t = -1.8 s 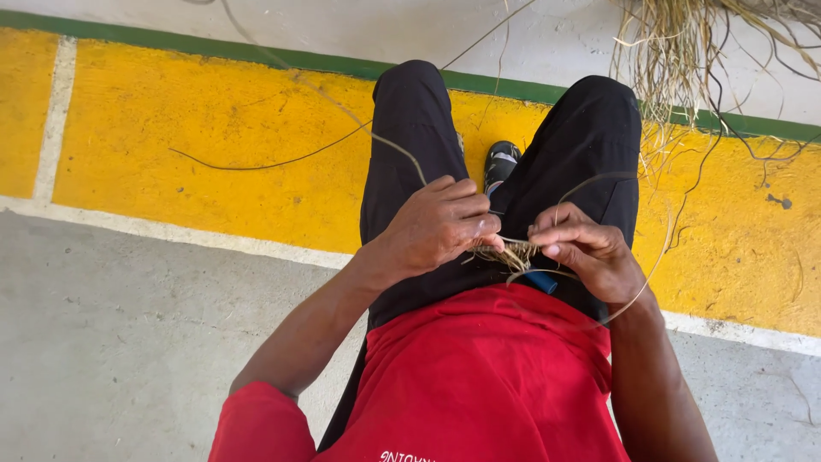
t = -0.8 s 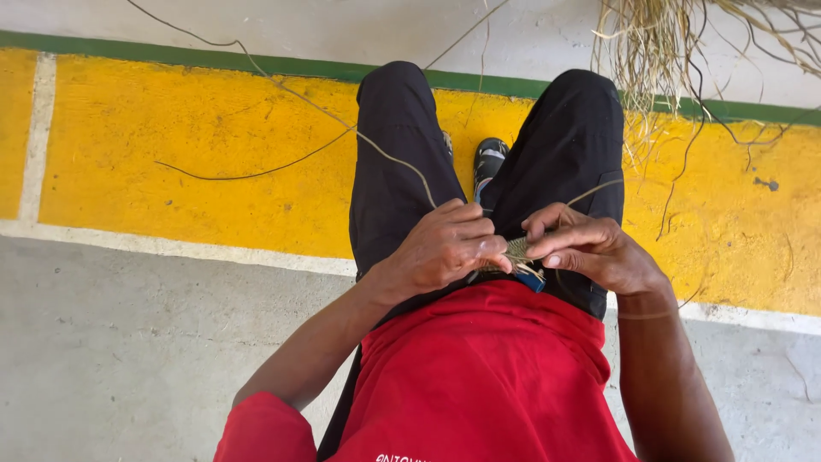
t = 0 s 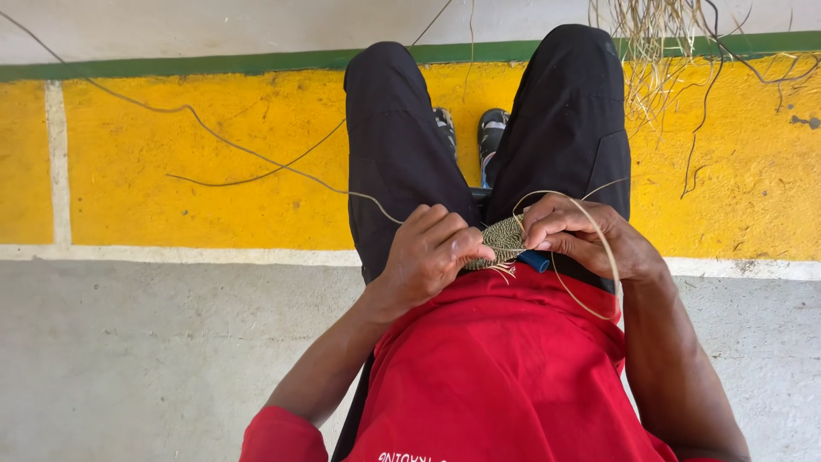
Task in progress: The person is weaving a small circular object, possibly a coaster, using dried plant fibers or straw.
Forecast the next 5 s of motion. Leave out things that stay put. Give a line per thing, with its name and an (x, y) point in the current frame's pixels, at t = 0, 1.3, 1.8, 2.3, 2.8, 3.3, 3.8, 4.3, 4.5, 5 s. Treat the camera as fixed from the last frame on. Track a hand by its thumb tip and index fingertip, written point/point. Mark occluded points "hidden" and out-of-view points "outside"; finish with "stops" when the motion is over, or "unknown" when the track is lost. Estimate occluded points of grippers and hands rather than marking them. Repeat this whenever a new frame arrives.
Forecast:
small round woven coaster: (500, 240) (498, 241) (493, 245) (503, 232) (516, 218) (518, 214) (494, 205) (496, 209) (496, 212) (490, 211)
pale weaving fiber strand: (613, 269) (596, 257) (578, 277) (602, 129) (577, 100) (495, 94) (596, 244) (561, 155) (544, 256) (652, 224)
left hand: (492, 258)/(480, 248) (501, 271)/(490, 253) (495, 247)/(485, 235) (499, 227)/(499, 208) (511, 196)/(512, 192) (519, 198)/(515, 193) (494, 178)/(507, 172) (512, 182)/(507, 177) (512, 180)/(506, 178) (500, 172)/(494, 174)
right hand: (542, 247)/(533, 243) (531, 248)/(526, 236) (529, 248)/(520, 238) (527, 225)/(526, 213) (521, 161)/(519, 171) (524, 158)/(534, 181) (635, 155)/(619, 147) (555, 190)/(537, 190) (519, 189)/(517, 201) (558, 221)/(541, 218)

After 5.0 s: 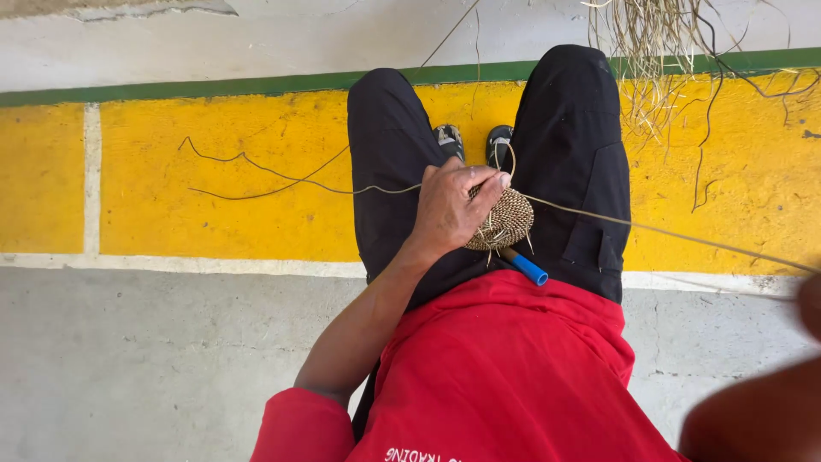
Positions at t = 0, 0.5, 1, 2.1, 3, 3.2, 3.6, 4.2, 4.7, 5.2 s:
small round woven coaster: (498, 219) (494, 219) (496, 222) (493, 232) (507, 245) (498, 252) (514, 239) (508, 226) (520, 235) (513, 241)
pale weaving fiber strand: (654, 228) (550, 213) (598, 207) (574, 263) (552, 359) (559, 337) (587, 229) (523, 236) (528, 166) (515, 145)
left hand: (507, 181)/(502, 183) (492, 190)/(499, 188) (490, 197)/(504, 189) (477, 222)/(504, 195) (491, 255)/(494, 240) (495, 255)/(496, 240) (503, 233)/(510, 220) (502, 214)/(505, 208) (495, 225)/(526, 213) (493, 227)/(517, 218)
right hand: (562, 226)/(546, 225) (552, 219)/(557, 211) (548, 205)/(556, 198) (512, 224)/(511, 214) (532, 234)/(518, 225) (514, 239)/(503, 235) (571, 53)/(571, 58) (529, 188)/(525, 185) (537, 182)/(525, 181) (542, 71)/(540, 84)

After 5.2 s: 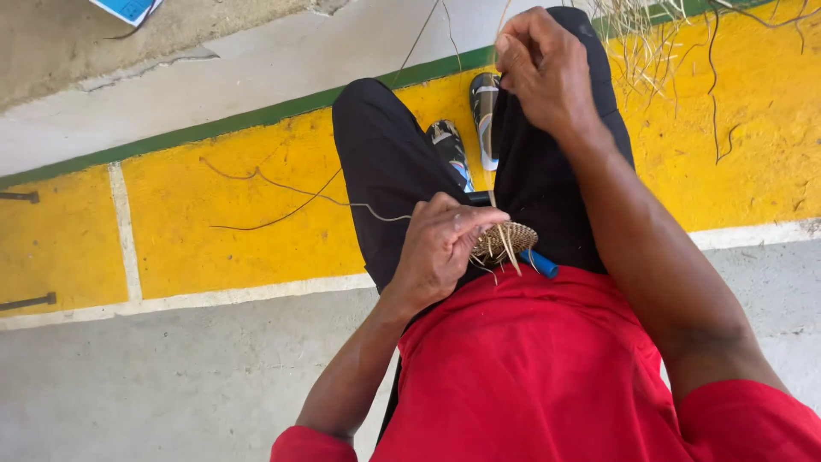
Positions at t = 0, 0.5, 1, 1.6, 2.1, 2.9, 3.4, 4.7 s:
small round woven coaster: (502, 240) (469, 213) (504, 240) (498, 240) (501, 242) (500, 229) (495, 227) (494, 236)
pale weaving fiber strand: (494, 141) (515, 46) (576, 122) (499, 165) (438, 184) (537, 164) (644, 213) (547, 171)
blue-handled awl: (538, 262) (558, 270) (572, 276) stops
left hand: (481, 229)/(502, 217) (452, 191)/(463, 177) (492, 233)/(513, 220) (485, 220)/(502, 212) (488, 221)/(500, 214) (491, 201)/(500, 198) (481, 183)/(489, 192) (488, 216)/(489, 207)
right hand: (505, 63)/(507, 76) (559, 281)/(556, 255) (540, 217)/(535, 208) (499, 146)/(489, 128) (491, 163)/(488, 162) (556, 195)/(546, 183) (761, 230)/(736, 238) (509, 226)/(506, 211)

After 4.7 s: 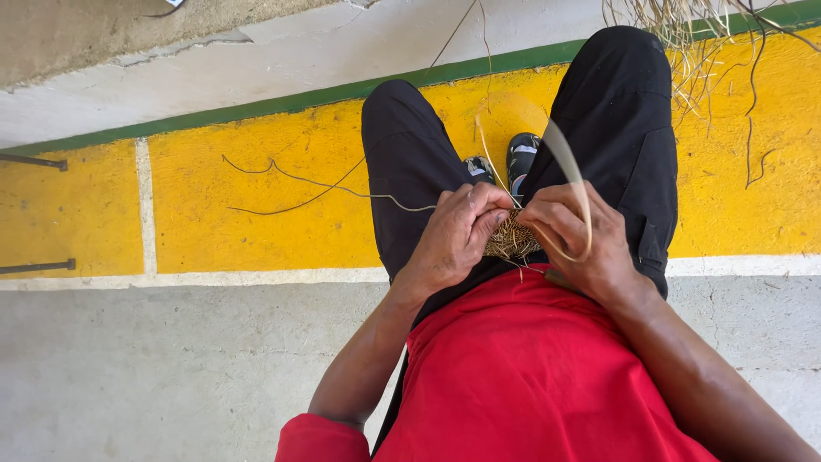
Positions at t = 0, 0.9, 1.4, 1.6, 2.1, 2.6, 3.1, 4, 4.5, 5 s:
small round woven coaster: (511, 236) (528, 238) (534, 238) (532, 233) (538, 236) (538, 236) (539, 239) (525, 233) (526, 232) (517, 238)
pale weaving fiber strand: (571, 173) (474, 400) (530, 181) (536, 184) (531, 140) (569, 240) (531, 115) (588, 231) (556, 147) (461, 139)
left hand: (506, 215)/(508, 207) (511, 238)/(528, 218) (517, 231)/(537, 218) (516, 216)/(535, 204) (523, 219)/(537, 209) (527, 218)/(544, 210) (524, 216)/(533, 207) (508, 192)/(518, 202) (507, 208)/(510, 199) (508, 210)/(507, 198)
right hand: (528, 228)/(526, 212) (545, 216)/(539, 203) (562, 70)/(555, 74) (543, 151)/(526, 148) (552, 36)/(544, 55) (551, 162)/(543, 168) outside (647, 255)/(608, 257) (560, 220)/(564, 212) (534, 222)/(542, 206)

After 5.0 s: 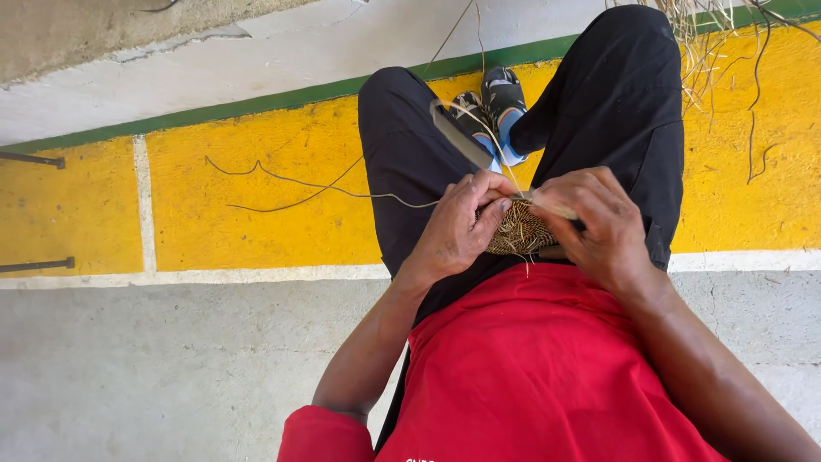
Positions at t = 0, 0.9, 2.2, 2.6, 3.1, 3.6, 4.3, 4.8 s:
small round woven coaster: (518, 228) (512, 240) (520, 253) (524, 256) (530, 239) (528, 244) (534, 240) (537, 230)
pale weaving fiber strand: (462, 128) (513, 141) (534, 308) (567, 289) (531, 277) (555, 309) (525, 249) (531, 143)
left hand: (509, 201)/(508, 188) (509, 217)/(510, 204) (513, 253)/(510, 242) (512, 261)/(522, 245) (519, 237)/(520, 224) (516, 237)/(533, 217) (513, 232)/(531, 217) (510, 227)/(530, 212)
right hand: (535, 213)/(543, 196) (524, 228)/(524, 217) (542, 258)/(541, 245) (548, 251)/(543, 234) (534, 207)/(538, 202) (551, 239)/(543, 223) (525, 177)/(525, 181) (523, 125)/(521, 128)

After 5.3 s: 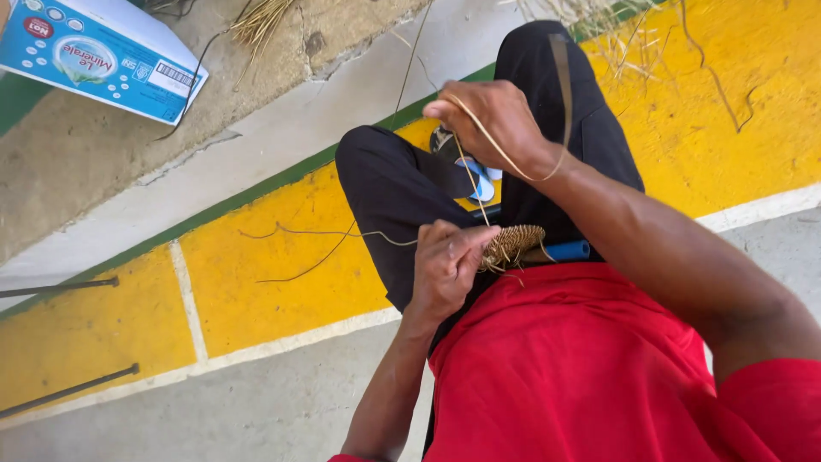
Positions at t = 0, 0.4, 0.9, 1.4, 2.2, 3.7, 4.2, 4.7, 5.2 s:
small round woven coaster: (511, 245) (508, 245) (497, 244) (505, 246) (501, 254) (505, 269) (490, 273) (494, 270) (509, 266)
pale weaving fiber strand: (481, 135) (508, 122) (423, 189) (509, 149) (439, 188) (549, 330) (526, 416) (511, 399) (537, 386)
left hand: (489, 248)/(501, 235) (484, 233)/(480, 214) (471, 225)/(485, 221) (473, 229)/(481, 227) (493, 244)/(482, 236) (489, 284)/(486, 272) (498, 296)/(485, 285) (499, 280)/(477, 276) (500, 270)/(491, 261)
right hand: (430, 117)/(449, 125) outside/(554, 15) (513, 253)/(500, 248) (551, 240)/(541, 230) (510, 241)/(508, 228) (524, 280)/(520, 260) (522, 288)/(522, 273) (526, 280)/(518, 266) (510, 261)/(501, 255)

